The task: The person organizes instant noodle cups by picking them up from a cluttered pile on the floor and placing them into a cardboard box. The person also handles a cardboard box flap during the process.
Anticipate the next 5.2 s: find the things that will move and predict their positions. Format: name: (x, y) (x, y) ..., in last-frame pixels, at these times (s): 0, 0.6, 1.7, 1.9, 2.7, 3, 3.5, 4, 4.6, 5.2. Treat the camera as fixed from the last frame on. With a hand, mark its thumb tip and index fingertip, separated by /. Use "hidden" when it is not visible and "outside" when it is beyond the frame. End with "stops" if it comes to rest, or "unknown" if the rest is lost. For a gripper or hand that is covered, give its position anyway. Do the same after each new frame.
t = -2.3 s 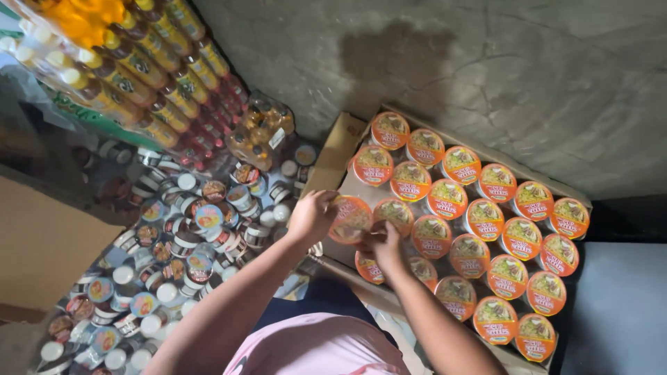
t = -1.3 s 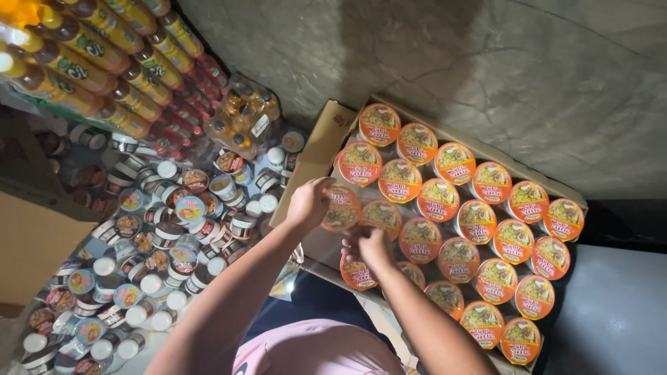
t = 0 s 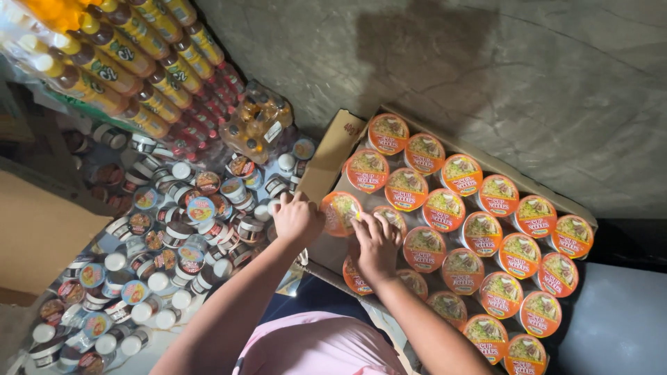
noodle cup with light blue lid: (201, 209) (201, 209) (201, 209) (201, 209) (201, 209) (201, 209) (174, 249) (215, 234) (234, 228) (234, 228)
noodle cup with red-rimmed lid: hidden hidden hidden hidden hidden hidden (171, 252) (180, 240) (182, 243) (170, 254)
left hand: (317, 214)/(312, 213) (323, 217)/(318, 213) (320, 226)/(322, 215) (308, 233)/(310, 226) (176, 299)/(175, 293) (184, 299)/(172, 286) (188, 264)/(188, 256) (196, 258)/(192, 245) (191, 246)/(194, 237) (180, 259)/(168, 247)
right hand: (353, 242)/(354, 221) (356, 238)/(358, 224) (332, 247)/(338, 227) (315, 248)/(312, 233) (160, 300)/(157, 292) (197, 300)/(198, 293) (202, 270)/(218, 249) (208, 246)/(219, 237) (196, 277)/(195, 262) (213, 274)/(220, 254)

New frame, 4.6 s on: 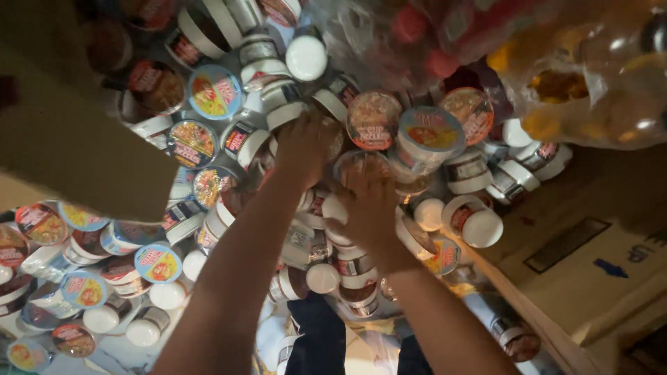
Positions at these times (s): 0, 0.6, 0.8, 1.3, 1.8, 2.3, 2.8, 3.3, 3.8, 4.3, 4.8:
noodle cup with red-rimmed lid: (316, 135) (290, 156) (294, 172) (265, 134) (265, 134) (265, 134) (265, 134) (265, 134) hidden hidden hidden
noodle cup with black and red lid: hidden hidden hidden hidden (207, 190) (157, 215) stops
noodle cup with light blue lid: hidden hidden hidden hidden (247, 268) (242, 267) (219, 216) (188, 136) stops
left hand: (322, 144)/(332, 125) (294, 166)/(277, 132) (302, 197)/(280, 153) (304, 204)/(283, 178) (214, 204)/(178, 178) (300, 244)/(284, 218) (228, 235)/(229, 215) (249, 285)/(230, 278) (294, 307)/(286, 299) (453, 312)/(465, 289) (401, 249)/(411, 222)
right hand: (329, 222)/(333, 188) (366, 225)/(395, 189) (373, 229)/(397, 192) (326, 267)/(318, 237) (355, 236)/(368, 207) (337, 260)/(351, 225) (335, 308)/(312, 276) (360, 312)/(353, 266) (376, 286)/(385, 271) (478, 280)/(467, 271) (446, 284)/(430, 271)

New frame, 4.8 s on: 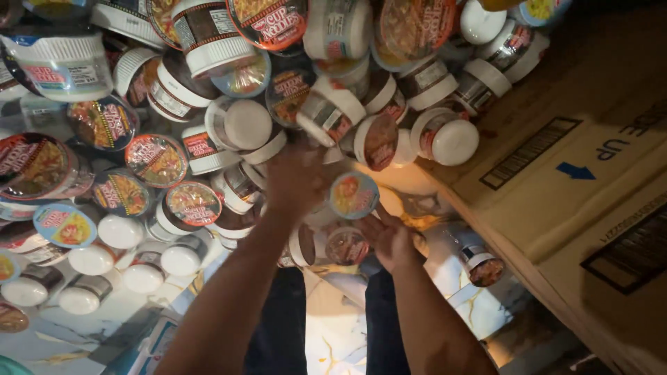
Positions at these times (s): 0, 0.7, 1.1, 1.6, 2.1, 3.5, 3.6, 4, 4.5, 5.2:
noodle cup with light blue lid: (337, 26) (337, 26) (337, 26) (337, 26) (337, 26) (336, 38) (335, 60) hidden hidden hidden
noodle cup with brown and red lid: (415, 26) (415, 26) (415, 26) (415, 26) (415, 26) (415, 26) (415, 26) (390, 27) (425, 97) (428, 64)
left hand: (323, 177)/(330, 145) (310, 179)/(293, 143) (306, 201)/(298, 165) (420, 125)/(432, 94) (423, 126)/(426, 113) (353, 52)/outside (349, 72)/(332, 10) (313, 169)/(324, 118) (294, 79)/(290, 72) (307, 121)/(310, 77)
right hand: (387, 214)/(374, 203) (358, 165)/(385, 149) (341, 183)/(350, 166) (395, 164)/(435, 144) (421, 154)/(430, 151) (425, 81)/(459, 53) (407, 46)/(461, 14) (352, 51)/outside (438, 97)/(437, 94) (333, 78)/(364, 51)

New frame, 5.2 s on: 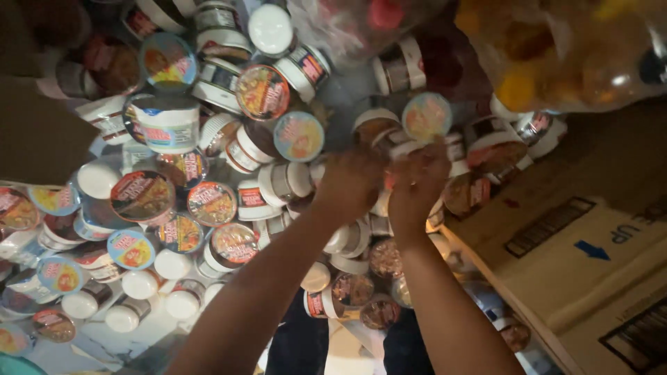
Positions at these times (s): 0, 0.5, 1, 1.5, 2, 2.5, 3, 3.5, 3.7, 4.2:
noodle cup with dark red lid: hidden (306, 163) (299, 193) (280, 186) (272, 228) outside hidden hidden hidden hidden
left hand: (373, 189)/(381, 152) (287, 158)/(289, 141) (266, 165)/(276, 177) (212, 194)/(183, 184) (241, 254)/(228, 207) unknown
right hand: (407, 160)/(437, 140) (327, 187)/(336, 150) (285, 230)/(309, 166) (297, 181)/(299, 175) (308, 225)/(296, 220) outside unknown

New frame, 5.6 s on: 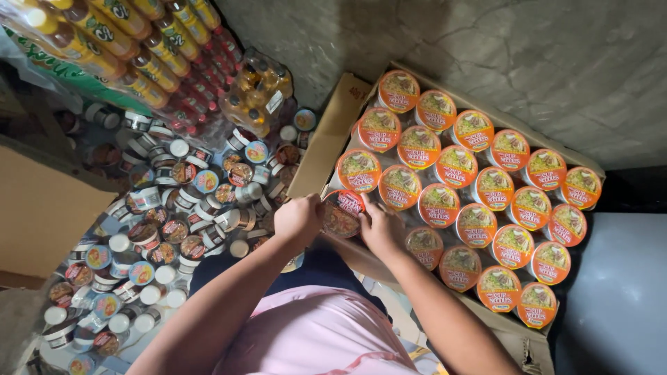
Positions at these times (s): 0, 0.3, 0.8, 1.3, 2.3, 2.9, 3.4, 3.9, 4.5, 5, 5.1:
noodle cup with dark red lid: (343, 213) (342, 215) (341, 214) (340, 214) (346, 216) (342, 216) (344, 216) (339, 227) stops
left hand: (323, 205)/(315, 208) (325, 207)/(320, 204) (325, 214)/(322, 197) (328, 218)/(325, 189) (337, 224)/(332, 197) (337, 230)/(331, 194) (342, 227)/(333, 177) (344, 224)/(341, 179) (322, 219)/(319, 186) (196, 228)/(193, 211) (164, 232)/(161, 220)
right hand: (361, 215)/(361, 194) (361, 219)/(357, 195) (360, 217)/(352, 196) (358, 216)/(348, 192) (365, 218)/(352, 198) (354, 225)/(350, 201) (351, 225)/(359, 197) (349, 229)/(360, 195) (329, 223)/(331, 190) (204, 231)/(200, 215) (173, 236)/(168, 223)

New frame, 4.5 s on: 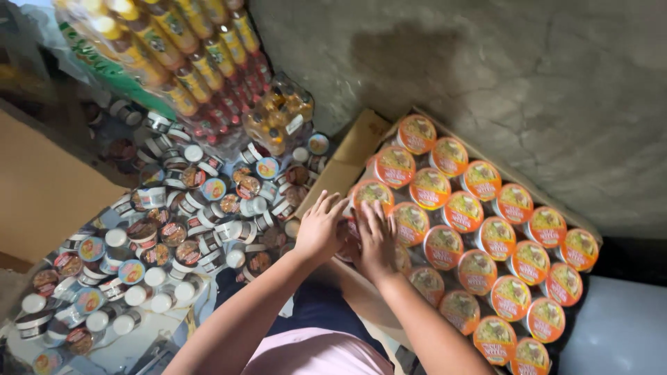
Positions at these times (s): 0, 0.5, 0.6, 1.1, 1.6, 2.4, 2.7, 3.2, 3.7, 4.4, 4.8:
open brown cardboard box: (47, 193) (47, 193) (47, 193) (47, 193) outside outside outside outside (34, 205) (21, 207) (21, 207)
white paper sheets: hidden outside outside outside outside (11, 174) (28, 187) (48, 213) (81, 218) (93, 220) (96, 222)
left hand: (344, 232)/(346, 199) (218, 223)/(218, 206) (185, 222)/(184, 209) (59, 217)/(51, 213) (31, 190)/(8, 174) (82, 235)/(79, 232) (104, 260)/(104, 248) (42, 257)/(20, 215) (90, 273)/(95, 248) (103, 268)/(107, 266) (114, 271)/(104, 272)
right hand: (350, 238)/(358, 205) (225, 227)/(224, 211) (193, 227)/(190, 214) (90, 227)/(90, 219) (59, 213)/(60, 204) (73, 182)/(86, 184) (77, 214)/(95, 208) (115, 240)/(117, 232) (183, 251)/(190, 251) (154, 235)/(168, 225) (146, 249)/(149, 252)

